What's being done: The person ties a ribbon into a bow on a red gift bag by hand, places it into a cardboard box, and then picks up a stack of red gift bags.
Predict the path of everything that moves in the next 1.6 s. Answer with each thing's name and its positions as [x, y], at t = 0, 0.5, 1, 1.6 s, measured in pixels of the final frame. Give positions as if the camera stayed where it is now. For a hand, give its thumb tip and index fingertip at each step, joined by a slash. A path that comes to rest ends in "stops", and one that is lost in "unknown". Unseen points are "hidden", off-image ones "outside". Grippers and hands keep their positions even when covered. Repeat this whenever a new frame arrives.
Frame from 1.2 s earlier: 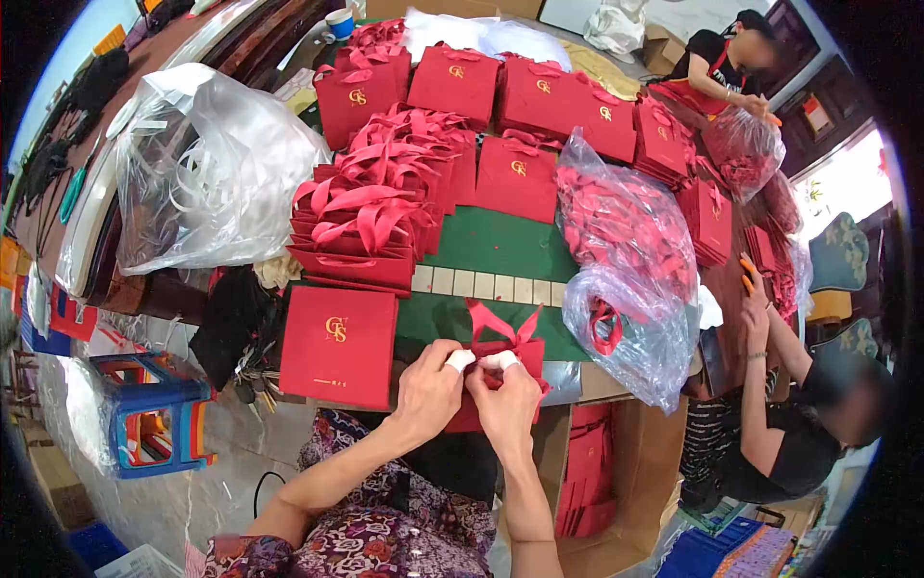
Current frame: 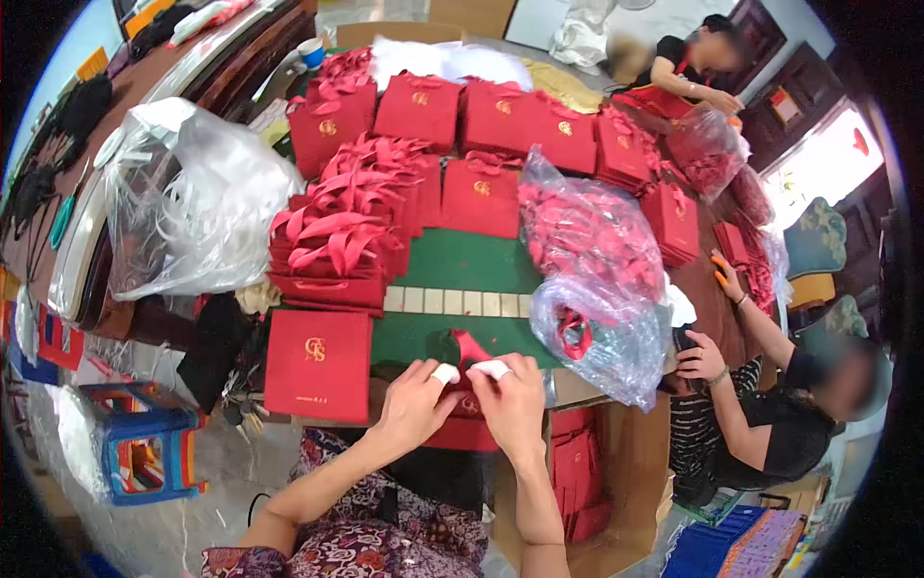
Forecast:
left hand: [455, 394]/[452, 380] [462, 397]/[461, 384] [454, 392]/[454, 379] [471, 370]/[463, 359]
right hand: [478, 372]/[483, 365] [467, 380]/[463, 377] [483, 344]/[480, 347] [501, 368]/[515, 365]

